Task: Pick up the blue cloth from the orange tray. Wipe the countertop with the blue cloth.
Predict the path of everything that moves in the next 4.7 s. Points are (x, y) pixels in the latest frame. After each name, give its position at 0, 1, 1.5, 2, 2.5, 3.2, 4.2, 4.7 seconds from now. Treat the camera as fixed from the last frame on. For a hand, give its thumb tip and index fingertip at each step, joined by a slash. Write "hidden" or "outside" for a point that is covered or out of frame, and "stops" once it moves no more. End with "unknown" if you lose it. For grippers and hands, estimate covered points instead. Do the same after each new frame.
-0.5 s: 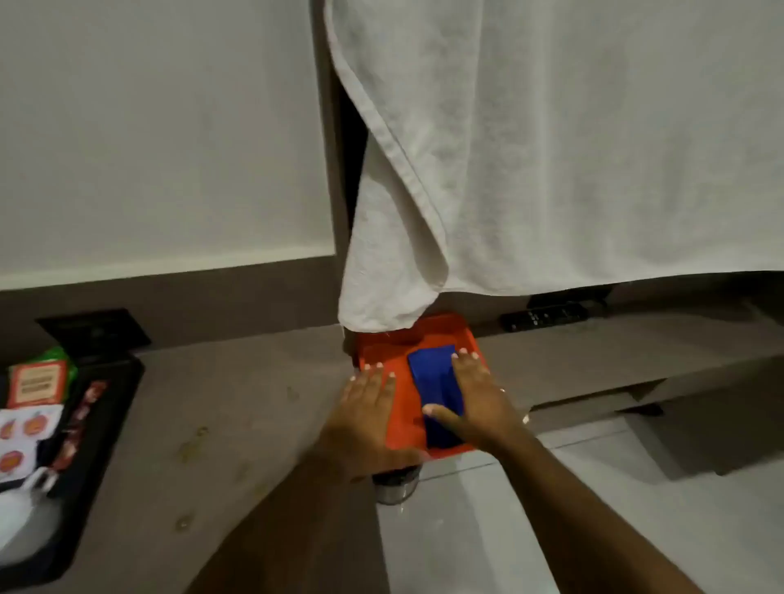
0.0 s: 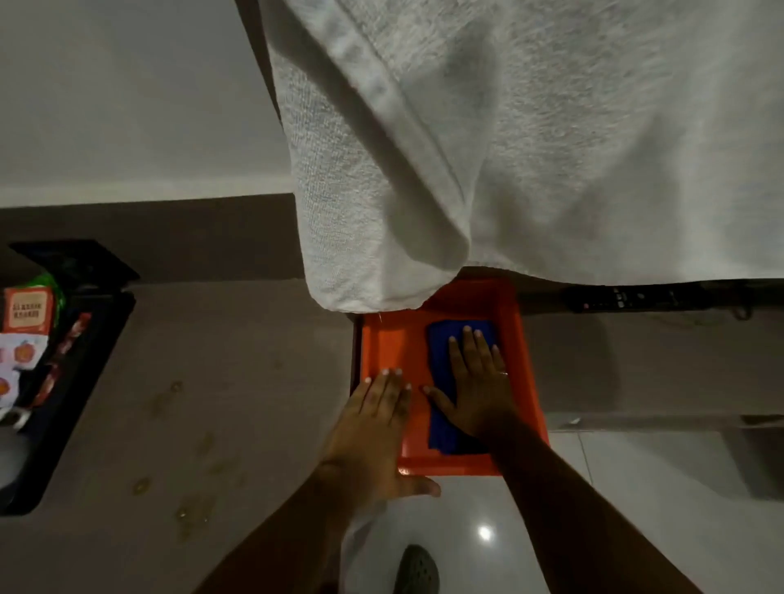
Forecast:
blue cloth: (463, 386) (346, 457) (251, 531) (244, 541) (202, 540) (240, 503) (171, 516) (170, 475)
left hand: (442, 488)/(409, 379) (210, 498)/(143, 416) (43, 556)/outside (53, 543)/outside (44, 550)/outside outside outside (2, 538)/outside
right hand: (427, 383)/(455, 334) (335, 417)/(334, 381) (209, 514)/(235, 450) (208, 533)/(217, 469) (164, 529)/(184, 466) (210, 486)/(234, 432) (135, 511)/(158, 446) (131, 472)/(151, 418)

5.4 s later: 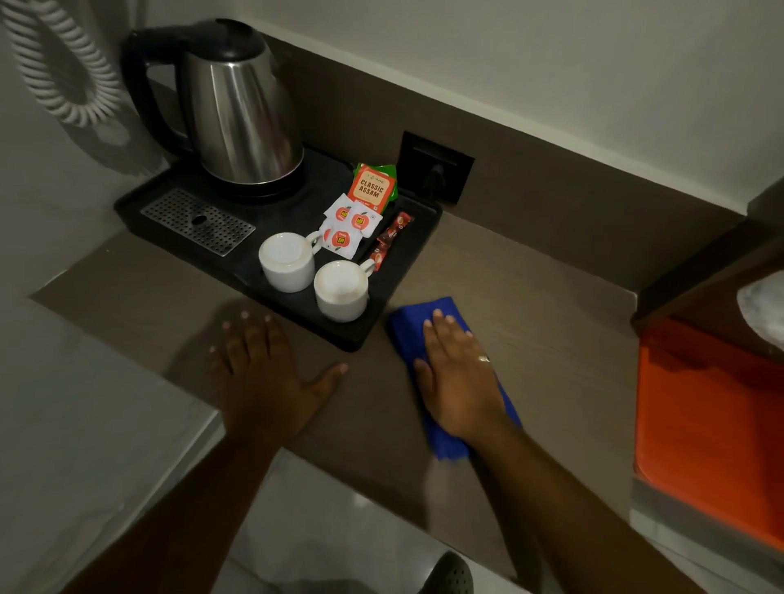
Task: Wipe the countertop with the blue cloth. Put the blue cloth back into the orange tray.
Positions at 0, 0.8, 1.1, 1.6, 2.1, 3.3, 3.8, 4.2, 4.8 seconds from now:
blue cloth: (448, 375) (425, 371) (514, 448) (436, 439) (525, 399) (492, 338) (434, 359) (578, 481) (547, 489)
left hand: (340, 363)/(266, 321) (343, 365)/(266, 322) (344, 367)/(267, 320) (345, 366)/(268, 320) (343, 366)/(268, 322) (341, 362)/(267, 319) (343, 364)/(267, 316) (347, 386)/(279, 341) (509, 461)/(451, 378)
right hand: (417, 361)/(430, 320) (389, 352)/(410, 314) (486, 433)/(491, 383) (402, 416)/(426, 373) (509, 372)/(542, 353) (468, 319)/(478, 289) (400, 341)/(423, 306) (555, 449)/(592, 422) (572, 476)/(592, 438)

